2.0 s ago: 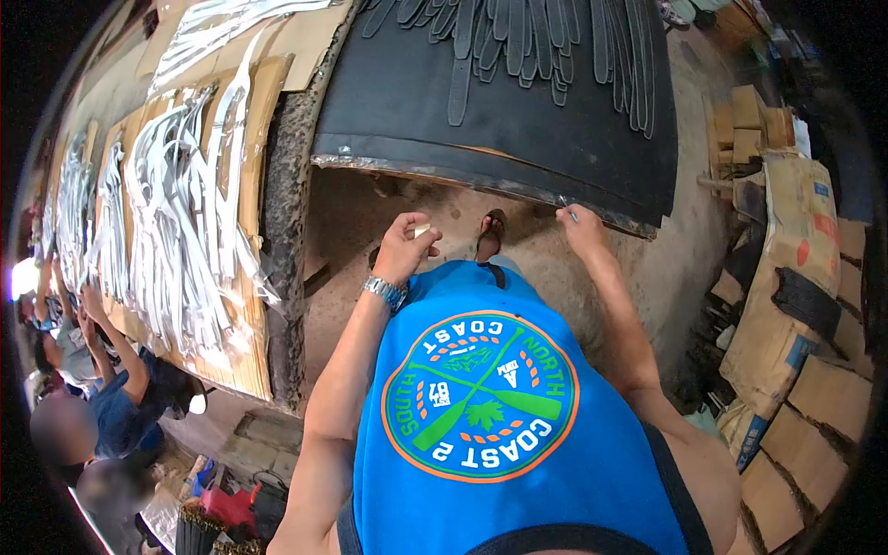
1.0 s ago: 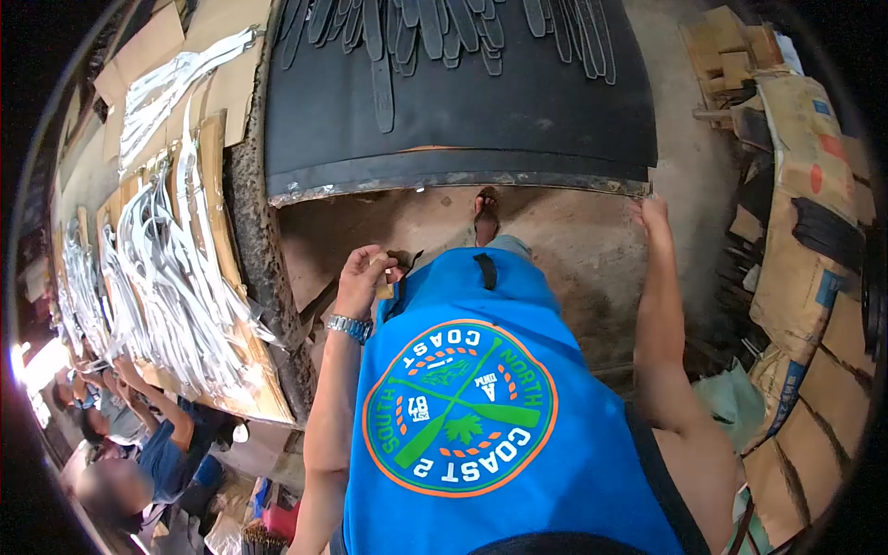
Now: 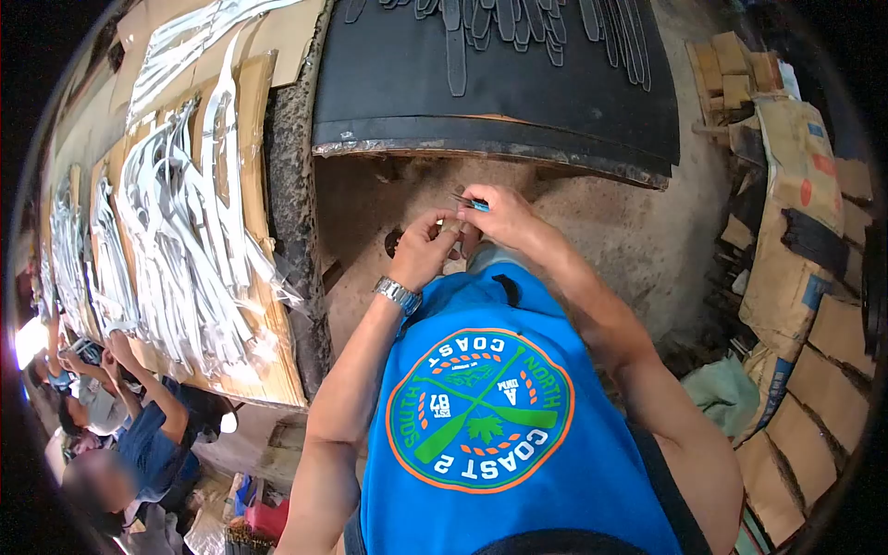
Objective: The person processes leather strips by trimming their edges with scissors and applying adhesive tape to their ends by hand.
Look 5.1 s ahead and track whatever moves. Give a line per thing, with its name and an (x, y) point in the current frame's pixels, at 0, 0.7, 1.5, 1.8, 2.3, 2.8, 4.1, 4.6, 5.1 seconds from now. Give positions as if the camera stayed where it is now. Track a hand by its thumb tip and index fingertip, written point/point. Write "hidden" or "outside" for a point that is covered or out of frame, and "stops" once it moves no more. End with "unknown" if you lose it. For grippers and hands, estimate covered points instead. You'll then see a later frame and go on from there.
roll of clear adhesive tape: (452, 233) (455, 234) (467, 211) (465, 211) (464, 208) (465, 208) (460, 222) (453, 231) (450, 214)
small blue-handled scissors: (473, 203) (474, 178) (457, 127) (496, 150) (486, 157) (473, 154) (483, 155) (450, 152) (435, 135)
left hand: (456, 230)/(457, 220) (467, 203)/(465, 205) (457, 167)/(463, 173) (457, 165)/(462, 171) (454, 163)/(459, 172) (455, 164)/(459, 171) (458, 178)/(460, 186) (446, 184)/(452, 186) (439, 160)/(444, 168)
right hand: (460, 215)/(464, 207) (469, 184)/(471, 173) (463, 140)/(466, 121) (492, 158)/(490, 152) (494, 159)/(497, 158) (482, 156)/(491, 172) (472, 169)/(475, 168) (451, 163)/(453, 162) (438, 142)/(446, 132)

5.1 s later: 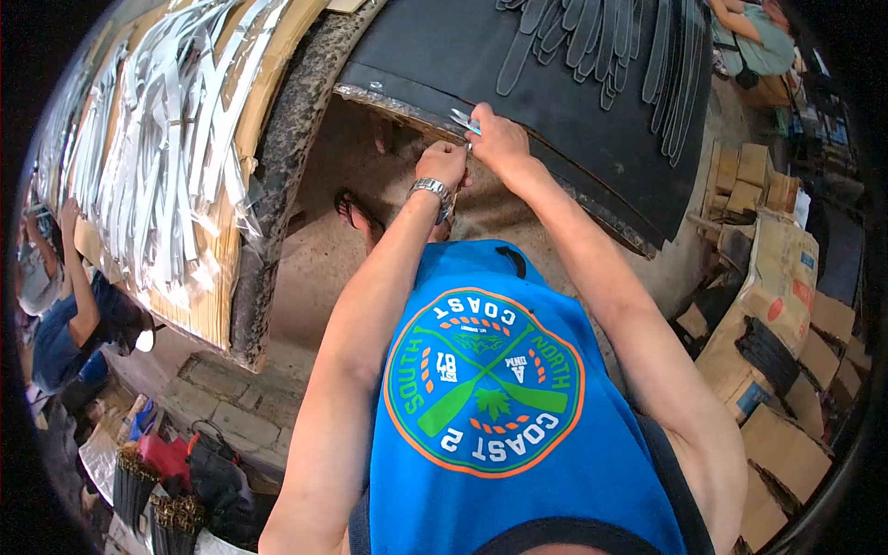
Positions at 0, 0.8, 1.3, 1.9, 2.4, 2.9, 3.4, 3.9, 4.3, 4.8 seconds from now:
roll of clear adhesive tape: (450, 205) (453, 199) (453, 199) (451, 214) (463, 233) (502, 234) (462, 225) (429, 201) (434, 202) (438, 197)
small blue-handled scissors: (468, 123) (483, 152) (480, 152) (504, 166) (497, 176) (549, 174) (502, 153) (451, 117) (481, 120) (462, 143)
left hand: (462, 148)/(463, 158) (463, 150)/(464, 158) (462, 151)/(463, 158) (467, 175)/(467, 176) (482, 204)/(483, 200) (521, 202)/(521, 199) (476, 183)/(478, 184) (439, 146)/(442, 150) stops
right hand: (468, 131)/(480, 125) (486, 155)/(492, 167) (484, 155)/(488, 165) (489, 174)/(493, 168) (495, 187)/(497, 188) (543, 181)/(545, 184) (501, 159)/(502, 161) (453, 124)/(462, 121) (471, 128)/(486, 121) (468, 142)/(480, 151)

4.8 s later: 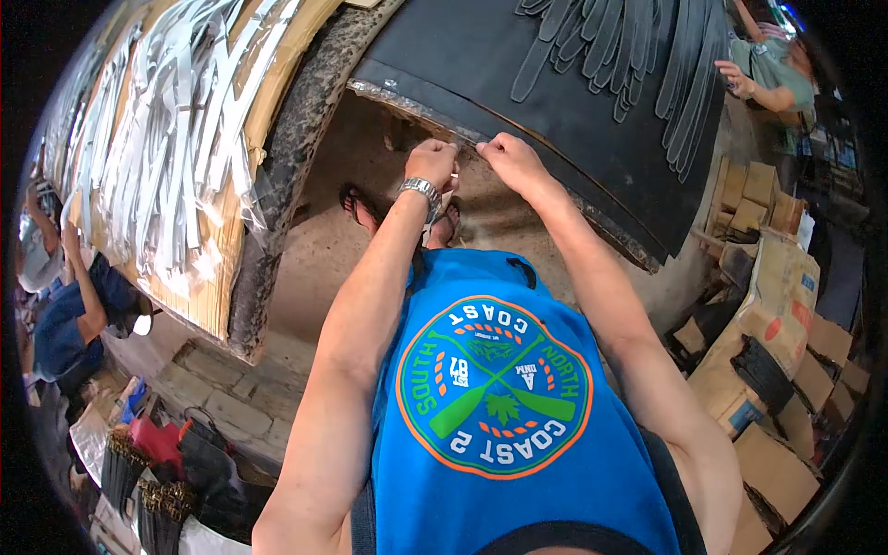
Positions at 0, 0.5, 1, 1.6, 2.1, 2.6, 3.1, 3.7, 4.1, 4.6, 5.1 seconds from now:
roll of clear adhesive tape: (445, 198) (446, 196) (433, 213) (488, 209) (496, 239) (519, 235) (522, 234) (521, 234) (513, 233) (518, 241) (528, 252)
small blue-handled scissors: (473, 146) (471, 145) (506, 158) (524, 180) (557, 191) (558, 181) (571, 188) (551, 201) (559, 209) (564, 209) (583, 208)
left hand: (455, 144)/(455, 154) (456, 145)/(455, 153) (446, 163)/(447, 171) (490, 213)/(499, 197) (518, 217)/(518, 211) (535, 204)/(533, 205) (537, 202)/(536, 204) (536, 201)/(535, 204) (530, 204)/(526, 207) (544, 219)/(539, 222) (551, 229)/(547, 227)
right hand: (479, 146)/(490, 155) (473, 144)/(481, 154) (500, 166)/(503, 169) (508, 191)/(511, 194) (544, 197)/(548, 200) (553, 186)/(561, 188) (574, 196)/(578, 199) (555, 206)/(555, 210) (559, 214)/(561, 217) (546, 217)/(548, 218) (571, 213)/(572, 215)

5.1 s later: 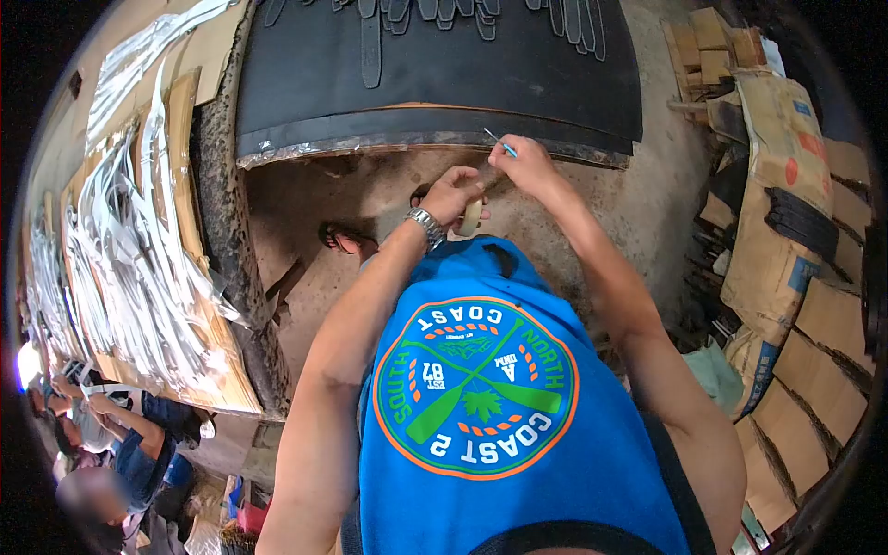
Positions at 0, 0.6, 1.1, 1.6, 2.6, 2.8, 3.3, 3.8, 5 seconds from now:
roll of clear adhesive tape: (470, 216) (477, 203) (477, 200) (476, 200) (482, 212) (487, 213) (491, 205) stops
small blue-handled scissors: (502, 144) (479, 131) (501, 151) (486, 157) (509, 158) (513, 146) (497, 139) (527, 133) (504, 158)
left hand: (480, 183)/(479, 182) (478, 167)/(479, 170) (478, 165)/(481, 171) (476, 164)/(479, 172) (494, 181)/(496, 183) (496, 185)/(498, 186) (492, 166)/(494, 171) (498, 170)/(499, 176) (491, 165)/(491, 171)
right hand: (491, 156)/(497, 157) (476, 140)/(488, 129) (504, 151)/(512, 162) (489, 156)/(497, 163) (496, 168)/(499, 169) (502, 154)/(511, 153) (492, 147)/(504, 139) (513, 141)/(525, 131) (508, 158)/(515, 162)

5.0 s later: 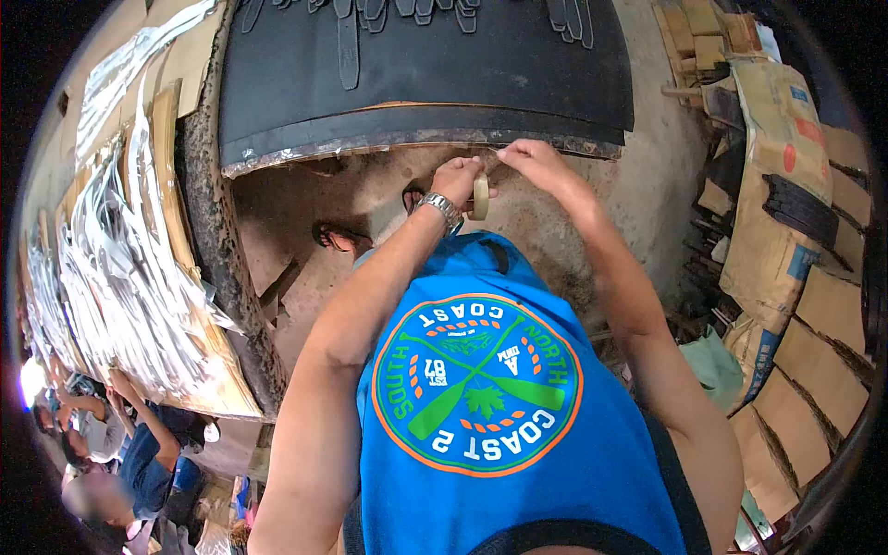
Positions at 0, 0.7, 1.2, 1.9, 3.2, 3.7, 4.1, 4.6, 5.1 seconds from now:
roll of clear adhesive tape: (480, 197) (471, 200) (470, 211) (498, 211) (487, 195) (479, 191) (475, 195) (475, 203) (475, 202)
small blue-handled scissors: (494, 153) (492, 155) (509, 164) (508, 137) (508, 122) (500, 124) (481, 123) (492, 153) (489, 157)
left hand: (481, 160)/(481, 166) (477, 158)/(482, 169) (489, 183)/(487, 187) (504, 173)/(501, 178) (488, 165)/(491, 179) (479, 158)/(486, 170) (475, 161)/(482, 172) stops
right hand: (497, 153)/(505, 157) (493, 157)/(499, 164) (494, 172)/(495, 176) (502, 143)/(510, 140) (496, 131)/(506, 117) (491, 133)/(502, 118) (475, 137)/(491, 117) (491, 156)/(499, 164) (493, 160)/(500, 166)

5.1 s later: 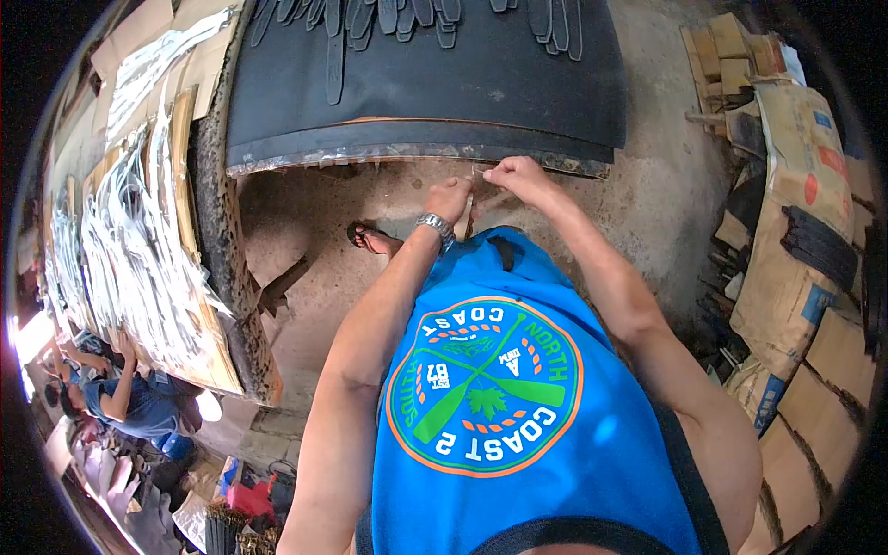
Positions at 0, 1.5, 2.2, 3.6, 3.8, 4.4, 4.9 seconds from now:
small blue-handled scissors: (481, 172) (492, 157) (502, 143) (516, 178) (497, 175) (487, 167) (493, 161)
left hand: (469, 177)/(472, 191) (486, 172)/(490, 180) (482, 174)/(486, 181) (477, 192)/(484, 193) (477, 205)/(485, 194) (460, 217)/(460, 183) (461, 213)/(462, 192)
right hand: (484, 175)/(494, 181) (484, 166)/(495, 158) (502, 150)/(509, 150) (498, 188)/(500, 187) (481, 189)/(486, 187) (469, 186)/(474, 184) (473, 180)/(477, 179)

